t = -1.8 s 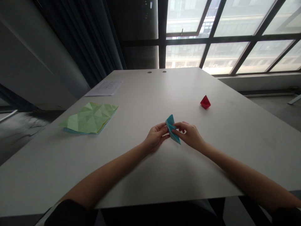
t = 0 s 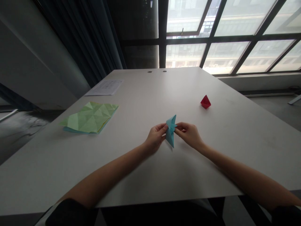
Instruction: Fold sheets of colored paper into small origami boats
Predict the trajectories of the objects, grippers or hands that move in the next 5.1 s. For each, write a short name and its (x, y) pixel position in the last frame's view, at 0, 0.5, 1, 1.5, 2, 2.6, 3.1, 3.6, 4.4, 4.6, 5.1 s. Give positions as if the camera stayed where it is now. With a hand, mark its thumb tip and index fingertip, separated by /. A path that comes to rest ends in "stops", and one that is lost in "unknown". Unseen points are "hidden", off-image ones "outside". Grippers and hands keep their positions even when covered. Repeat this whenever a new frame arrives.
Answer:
left hand: (169, 125)/(171, 124) (171, 128)/(172, 125) (168, 126)/(168, 124) (172, 129)/(171, 126) (176, 135)/(174, 133) (167, 127)/(167, 127) (168, 123)/(169, 126) (164, 123)/(164, 125) (163, 127)/(165, 126) (162, 128)/(166, 127) (161, 130)/(166, 128)
right hand: (174, 129)/(173, 128) (174, 130)/(173, 129) (174, 128)/(172, 126) (174, 128)/(175, 129) (177, 124)/(176, 123) (175, 126)/(174, 126) (178, 124)/(177, 126) (176, 130)/(175, 116) (180, 124)/(178, 126) (179, 128)/(174, 126) (173, 132)/(171, 128)

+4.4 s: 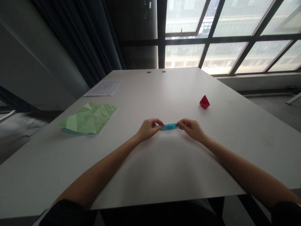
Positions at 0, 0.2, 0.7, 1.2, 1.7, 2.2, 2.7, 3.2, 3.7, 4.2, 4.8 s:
blue origami boat: (170, 127) (169, 129) (167, 130) (166, 132) (166, 133) (166, 133) (165, 130) (167, 129) (168, 129) (167, 129) (165, 129)
left hand: (162, 127)/(164, 126) (161, 128)/(165, 127) (159, 130)/(165, 128) (160, 134)/(166, 129) (165, 137)/(165, 131) (164, 137)/(163, 135) (161, 135)/(162, 128) (160, 133)/(163, 125) (163, 133)/(163, 130) (162, 133)/(164, 127) (163, 133)/(165, 126)
right hand: (179, 124)/(176, 126) (177, 128)/(173, 126) (172, 132)/(170, 129) (171, 132)/(168, 132) (171, 132)/(170, 134) (171, 133)/(170, 134) (172, 128)/(168, 119) (176, 130)/(175, 130) (175, 130)/(174, 130) (173, 128)/(171, 128) (169, 130)/(167, 130)

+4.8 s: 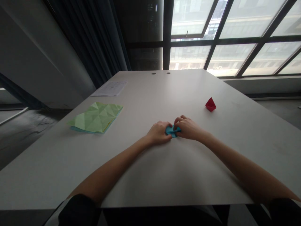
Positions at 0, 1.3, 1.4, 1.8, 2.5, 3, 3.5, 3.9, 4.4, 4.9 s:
blue origami boat: (173, 131) (176, 132) (177, 132) (177, 132) (177, 132) (175, 131) (219, 99) (228, 104) (224, 104) (229, 104)
left hand: (171, 135)/(173, 128) (175, 139)/(173, 127) (174, 141)/(172, 126) (163, 141)/(164, 122) unknown
right hand: (177, 132)/(175, 132) (182, 136)/(176, 122) (183, 135)/(177, 120) (191, 125)/(187, 116) (190, 127)/(188, 117) (178, 133)/(176, 130) (221, 100)/(222, 99) (228, 104)/(230, 104) (222, 101)/(226, 102) (206, 104)/(206, 101)

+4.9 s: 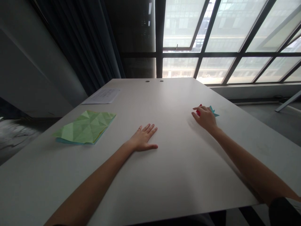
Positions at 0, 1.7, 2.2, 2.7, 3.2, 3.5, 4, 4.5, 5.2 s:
blue origami boat: (213, 112) (205, 106) (200, 108) stops
red origami boat: (199, 111) (199, 111) (206, 113) stops
green paper sheet: (87, 126) (87, 126) (87, 126) (87, 126) (87, 126) (87, 126) (87, 126) (87, 126) (76, 128)
right hand: (194, 112)/(194, 109) (202, 110)/(204, 109) (210, 110)/(203, 111) (206, 113)/(208, 107) (206, 114)/(206, 110) (205, 113)/(205, 108) (185, 127)/(182, 118) unknown

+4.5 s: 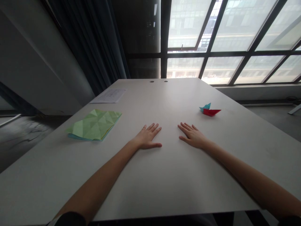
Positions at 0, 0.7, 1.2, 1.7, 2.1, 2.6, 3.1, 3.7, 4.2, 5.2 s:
green paper sheet: (96, 124) (89, 124) (88, 125) (123, 128) (155, 132) (166, 140) (166, 139) (171, 132) (172, 132) (175, 138)

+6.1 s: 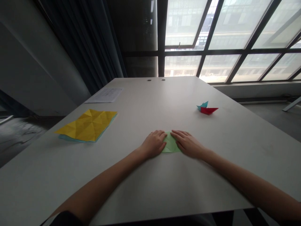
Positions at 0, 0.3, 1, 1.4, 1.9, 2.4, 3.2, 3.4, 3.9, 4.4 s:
green paper sheet: (170, 143) (171, 143) (170, 136) (169, 136) (172, 137) (171, 138) (172, 146) (171, 147) (171, 148) (170, 142)
left hand: (166, 143)/(167, 136) (168, 146)/(170, 134) (165, 141)/(165, 130) (165, 141)/(164, 130) (163, 139)/(163, 137) (162, 139)/(161, 128) (162, 138)/(162, 136) (160, 138)/(163, 138) (165, 144)/(164, 142) (167, 144)/(167, 137)
right hand: (177, 142)/(170, 134) (175, 145)/(170, 133) (178, 140)/(173, 133) (176, 144)/(172, 142) (180, 137)/(176, 132) (179, 138)/(178, 130) (180, 137)/(178, 126) (181, 138)/(177, 138) (178, 145)/(175, 141) (175, 141)/(170, 134)

